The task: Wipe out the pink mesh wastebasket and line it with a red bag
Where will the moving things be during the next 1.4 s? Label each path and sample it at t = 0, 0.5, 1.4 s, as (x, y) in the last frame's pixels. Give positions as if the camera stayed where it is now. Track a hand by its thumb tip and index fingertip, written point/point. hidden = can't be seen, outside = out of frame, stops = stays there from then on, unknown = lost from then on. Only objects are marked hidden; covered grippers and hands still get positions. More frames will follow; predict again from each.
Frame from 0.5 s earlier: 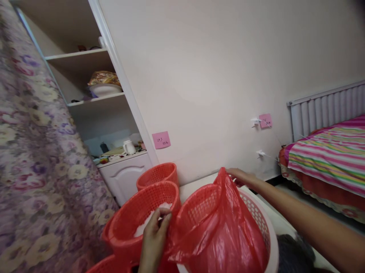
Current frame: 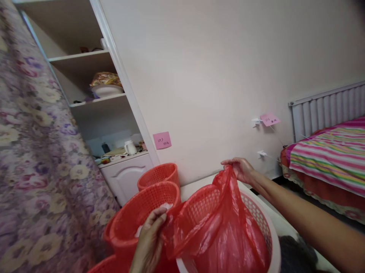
left hand: (170, 215)/(166, 212) (180, 209)/(173, 216) (197, 241)/(195, 236)
right hand: (225, 157)/(222, 166) (216, 171)/(219, 175) (240, 190)/(236, 186)

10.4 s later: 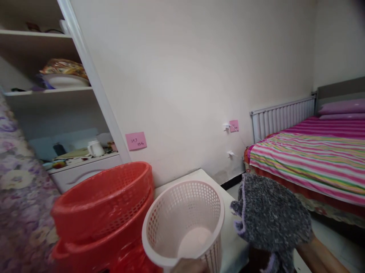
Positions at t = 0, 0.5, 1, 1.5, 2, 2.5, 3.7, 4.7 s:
pink mesh wastebasket: (185, 227) (185, 227) (185, 227) (211, 229) (201, 229) (204, 217) (210, 218) (209, 217)
gray cleaning cloth: hidden hidden (266, 197) (167, 207) (238, 211) (215, 232) (195, 227) (193, 233)

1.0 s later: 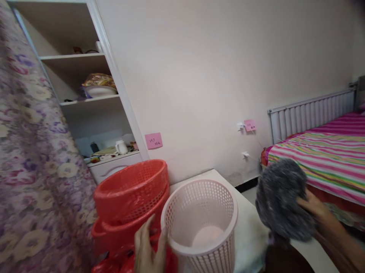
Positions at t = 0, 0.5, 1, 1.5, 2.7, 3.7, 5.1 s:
pink mesh wastebasket: (201, 226) (224, 226) (214, 225) (217, 214) (224, 216) (222, 214) (210, 212)
gray cleaning cloth: (283, 199) (183, 199) (252, 211) (228, 227) (209, 223) (206, 228) (230, 235)
left hand: (164, 227)/(151, 215) (176, 229)/(173, 213) (178, 225)/(171, 209) (191, 222)/(186, 208) (195, 223)/(193, 213) (195, 222)/(192, 213) (183, 209)/(177, 202)
right hand: (275, 185)/(270, 174) (195, 204)/(181, 197) (262, 198)/(239, 189) (233, 220)/(224, 209) (207, 224)/(197, 214) (196, 201)/(194, 203) (245, 243)/(232, 232)

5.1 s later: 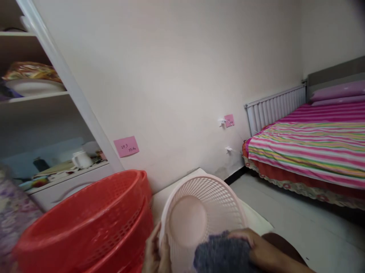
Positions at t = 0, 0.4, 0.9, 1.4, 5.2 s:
pink mesh wastebasket: (200, 224) (192, 225) (191, 230) (194, 239) (198, 247)
gray cleaning cloth: (224, 255) (263, 206) (248, 232) (251, 243) (251, 244)
left hand: (164, 235)/(158, 225) (150, 233)/(145, 225) (149, 230)/(147, 223) (151, 233)/(148, 226) unknown
right hand: (242, 260)/(226, 251) (265, 197)/(263, 193) (240, 212)/(237, 204) (251, 231)/(237, 215) unknown

